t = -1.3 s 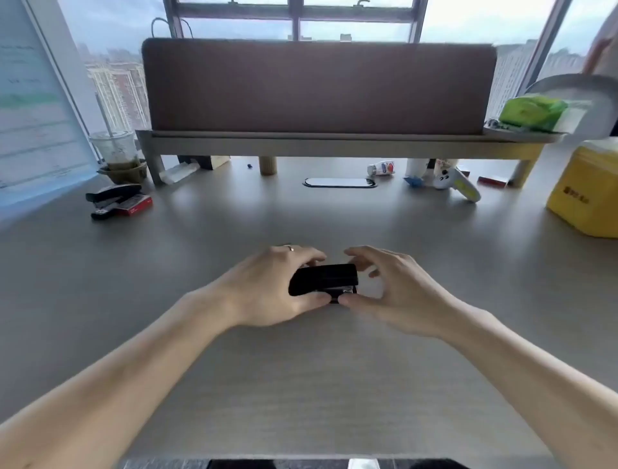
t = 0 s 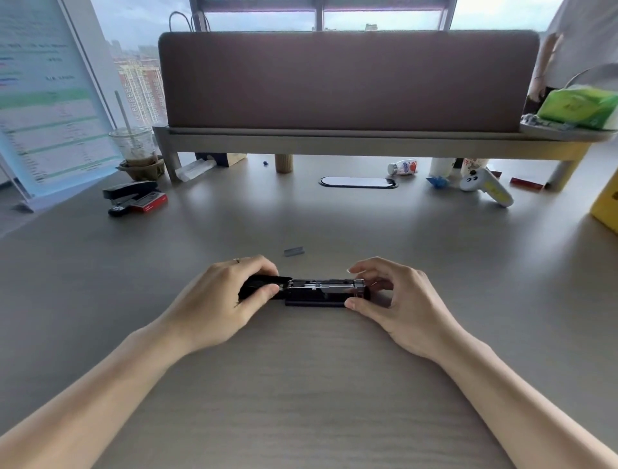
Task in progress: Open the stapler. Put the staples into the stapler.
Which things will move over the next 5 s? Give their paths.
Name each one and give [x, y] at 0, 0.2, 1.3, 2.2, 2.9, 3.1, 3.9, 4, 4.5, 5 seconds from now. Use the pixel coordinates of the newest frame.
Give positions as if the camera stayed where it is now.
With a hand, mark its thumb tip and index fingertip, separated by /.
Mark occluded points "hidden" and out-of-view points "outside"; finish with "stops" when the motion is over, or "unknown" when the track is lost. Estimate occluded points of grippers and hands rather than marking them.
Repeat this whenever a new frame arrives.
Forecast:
black stapler: [317, 291] [318, 290] [320, 291] [320, 291] [320, 291] [322, 293] [325, 293] [325, 294] [328, 291] [329, 291]
small silver strip of staples: [294, 251] [294, 251] [331, 249] [334, 245] [340, 263] [342, 276] [341, 281] stops
left hand: [276, 286]/[276, 286] [287, 244]/[283, 246] [330, 253]/[332, 236] [331, 241]/[330, 248] [331, 266]/[338, 260] [334, 275]/[341, 270] [331, 284]/[339, 277] [331, 285]/[338, 278] [321, 290]/[321, 282] [324, 290]/[330, 281]
right hand: [345, 302]/[348, 273] [346, 302]/[347, 272] [333, 251]/[336, 253] [338, 244]/[341, 249] [343, 291]/[347, 269] [351, 293]/[352, 282] stops

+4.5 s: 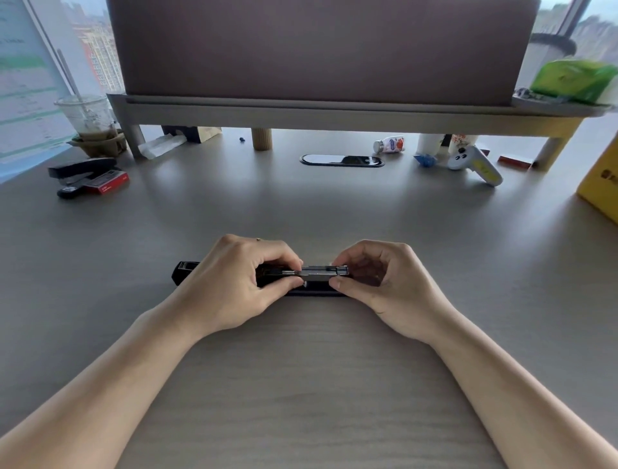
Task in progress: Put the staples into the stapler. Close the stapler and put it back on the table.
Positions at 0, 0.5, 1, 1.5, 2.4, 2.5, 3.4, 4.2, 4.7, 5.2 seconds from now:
black stapler: [307, 280] [309, 280] [308, 280] [295, 279] [313, 274] [319, 277] [312, 277] [295, 204] [295, 167] [302, 162]
left hand: [299, 279]/[299, 271] [303, 280]/[310, 270] [302, 286]/[300, 245] [248, 280]/[252, 263] [340, 221]/[314, 264] [341, 225]/[311, 271] [334, 224]/[312, 237] [284, 215]/[272, 197] [289, 171]/[280, 162] [294, 168]/[286, 157]
right hand: [333, 281]/[336, 273] [332, 281]/[337, 273] [333, 281]/[337, 273] [332, 281]/[334, 271] [330, 283]/[344, 217] [331, 284]/[344, 212] [324, 289]/[331, 234] [317, 277]/[329, 211] [321, 269]/[325, 218] [320, 267]/[324, 216]

